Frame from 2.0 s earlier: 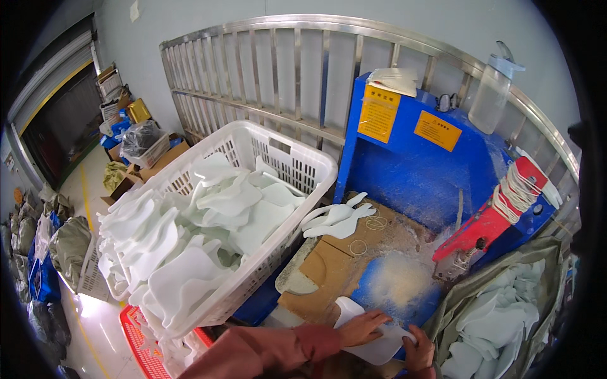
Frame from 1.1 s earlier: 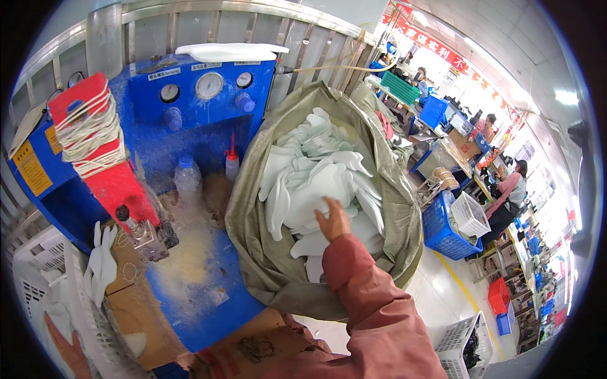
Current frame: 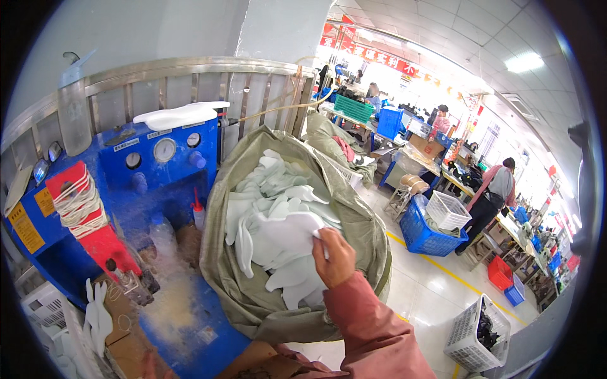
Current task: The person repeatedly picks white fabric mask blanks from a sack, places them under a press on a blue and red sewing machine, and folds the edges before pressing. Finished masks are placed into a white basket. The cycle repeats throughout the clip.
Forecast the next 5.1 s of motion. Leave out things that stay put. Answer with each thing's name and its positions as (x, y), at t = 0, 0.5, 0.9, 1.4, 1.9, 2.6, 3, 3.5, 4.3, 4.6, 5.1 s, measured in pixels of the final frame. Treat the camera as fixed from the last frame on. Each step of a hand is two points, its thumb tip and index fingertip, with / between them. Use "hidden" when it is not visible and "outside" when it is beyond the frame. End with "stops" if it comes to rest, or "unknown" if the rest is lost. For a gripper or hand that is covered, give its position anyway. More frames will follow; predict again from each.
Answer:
wide white foam panel: (287, 237) (173, 364) (152, 362) (146, 355) (149, 353) (155, 334) (164, 326) (162, 316) (181, 320) (190, 320) (208, 319)
left hand: (168, 371)/(150, 349) outside/(157, 369) (138, 377)/(126, 362) (130, 371)/(116, 354) (131, 367)/(118, 350) (137, 347)/(126, 330) (148, 337)/(140, 323) (144, 328)/(135, 313) (165, 330)/(157, 313) (175, 328)/(167, 313) (193, 326)/(183, 308)
right hand: (312, 245)/(315, 235) (200, 338)/(192, 326) (173, 331)/(168, 325) (167, 325)/(164, 323) (170, 321)/(165, 316) (184, 304)/(179, 299) (197, 294)/(190, 288) (195, 286)/(189, 281) (221, 291)/(212, 285) (233, 291)/(224, 285) (254, 291)/(245, 284)

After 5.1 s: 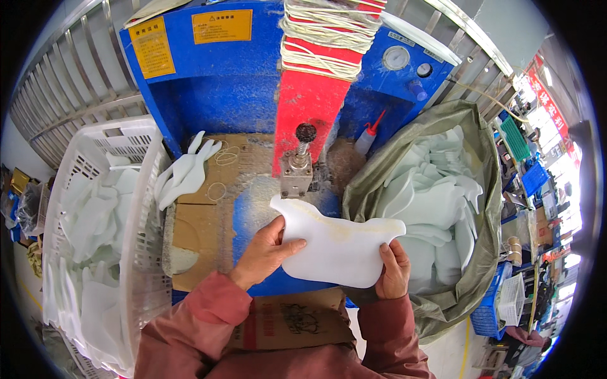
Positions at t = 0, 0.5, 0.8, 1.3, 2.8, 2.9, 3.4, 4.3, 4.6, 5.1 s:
wide white foam panel: (337, 250) (303, 270) (288, 282) (267, 291) (263, 282) (263, 282) (263, 284) (264, 285) stops
narrow curved white foam strip: (191, 176) (191, 176) (191, 176) (190, 175) (266, 268) stops
left hand: (304, 243)/(305, 218) (237, 254)/(237, 243) (177, 205)/(175, 190) (171, 201)/(169, 188) (221, 280)/(219, 268) (220, 271)/(218, 260) (222, 267)/(220, 258) (222, 264)/(218, 260) (221, 265)/(217, 261) (248, 267)/(249, 261)
right hand: (383, 247)/(379, 235) (351, 263)/(345, 254) (320, 272)/(320, 271) (312, 279)/(311, 278) (269, 300)/(257, 273) (266, 295)/(256, 269) (263, 293)/(255, 268) (265, 289)/(257, 268) (266, 284)/(258, 268) (268, 281)/(263, 267)

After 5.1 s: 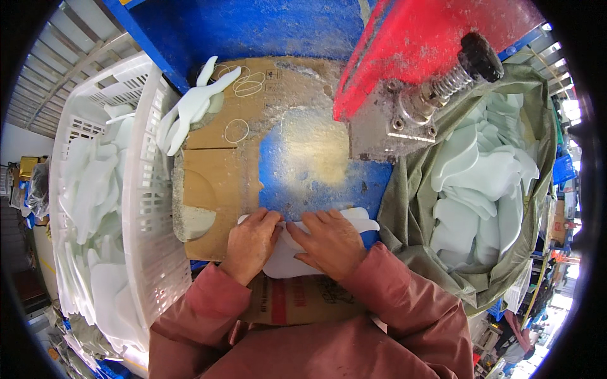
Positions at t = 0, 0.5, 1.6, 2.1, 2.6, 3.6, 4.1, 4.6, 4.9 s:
wide white foam panel: (302, 248) (307, 249) (306, 245) (307, 243) (308, 244) (307, 260) (266, 247) hidden hidden
narrow curved white foam strip: (303, 231) (307, 234) (304, 231) (304, 231) (303, 230) (318, 217) (284, 219) hidden hidden
left hand: (278, 228)/(279, 220) (277, 229)/(277, 226) (316, 238)/(316, 229) (315, 242)/(317, 229) (315, 240)/(317, 228) (318, 227)/(318, 205) (238, 233)/(234, 223) (99, 196)/(74, 169) (186, 217)/(172, 172)
right hand: (302, 246)/(296, 229) (348, 227)/(347, 219) (348, 218)/(349, 207) (361, 217)/(363, 213) (360, 212)/(362, 208) (368, 213)/(369, 199) (347, 267)/(344, 242) (459, 196)/(461, 185) (453, 159)/(457, 154)

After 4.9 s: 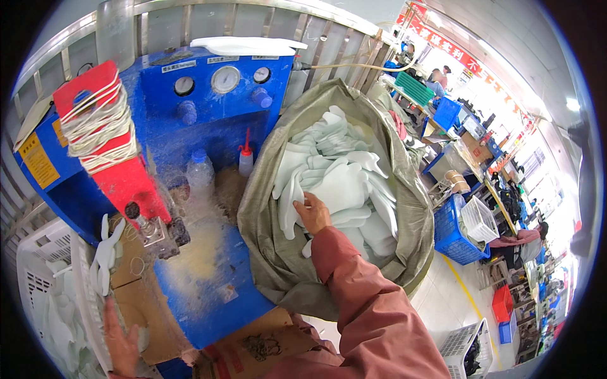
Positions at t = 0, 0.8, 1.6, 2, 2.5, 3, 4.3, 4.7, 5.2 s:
wide white foam panel: (290, 204) (309, 186) (246, 274) (202, 331) (191, 319) (177, 316) (170, 293) (181, 282) (189, 265)
left hand: (129, 331)/(106, 299) (176, 336)/(161, 310) (170, 330)/(194, 310) (153, 337)/(167, 319) (164, 337)/(158, 318) (145, 333)/(139, 314) (135, 308)/(129, 287) (145, 295)/(142, 276) (152, 277)/(149, 261)
right hand: (296, 202)/(302, 195) (317, 167)/(314, 170) (309, 316)/(292, 313) (265, 339)/(244, 333) (227, 297)/(221, 286) (205, 283)/(202, 275) (203, 257)/(198, 249) (219, 247)/(214, 239) (226, 231)/(220, 224)

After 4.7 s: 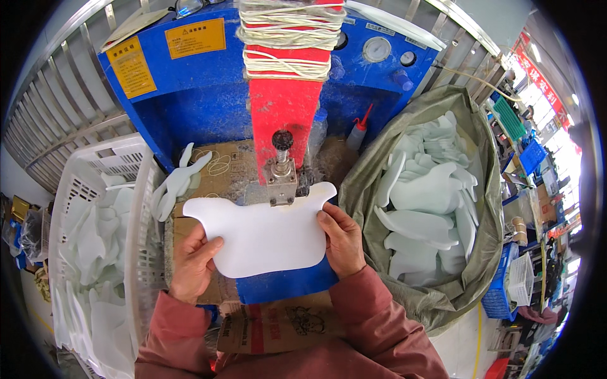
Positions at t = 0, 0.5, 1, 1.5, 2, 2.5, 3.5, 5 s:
wide white foam panel: (264, 237) (278, 221) (281, 232) (302, 237) (318, 247) (337, 252) (280, 283) (280, 283)
narrow curved white foam strip: (178, 182) (178, 182) (178, 182) (178, 182) (178, 182) (178, 182) (178, 182) (260, 306)
left hand: (219, 240)/(222, 220) (234, 223)/(236, 206) (236, 231)/(237, 212) (258, 233)/(258, 211) (278, 243)/(276, 217) (299, 244)/(297, 221) (184, 238)/(180, 228) (244, 305)/(247, 298)
right hand: (321, 214)/(316, 204) (334, 201)/(327, 192) (338, 215)/(332, 205) (359, 224)/(356, 214) (376, 236)/(373, 224) (391, 243)/(388, 233) (330, 271)/(329, 270) (278, 326)/(265, 298)

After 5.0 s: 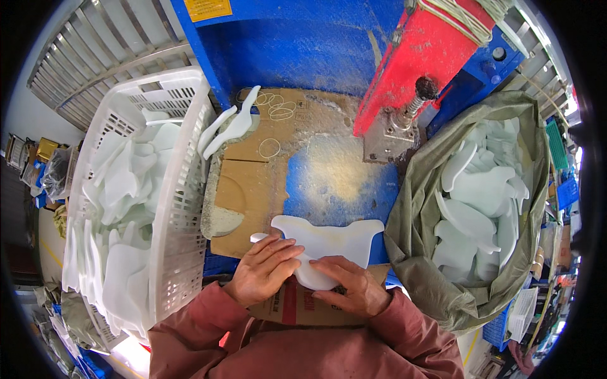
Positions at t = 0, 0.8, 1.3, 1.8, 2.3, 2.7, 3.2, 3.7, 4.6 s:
narrow curved white foam strip: (311, 272) (326, 240) (324, 239) (324, 238) (325, 238) (327, 236) (331, 238) (329, 237) (326, 236)
left hand: (289, 267)/(295, 260) (270, 229)/(270, 218) (269, 229)/(270, 220) (273, 227)/(269, 221) (273, 223)/(268, 221) (309, 235)/(310, 225) (307, 240)/(307, 231) (308, 239)/(306, 232) (347, 248)/(349, 243)
right hand: (320, 296)/(314, 263) (333, 265)/(325, 240) (329, 259)/(322, 235) (330, 257)/(323, 235) (330, 254)/(322, 236) (329, 250)/(321, 235) (369, 236)/(368, 230) (362, 228)/(362, 223) (361, 228)/(362, 221)

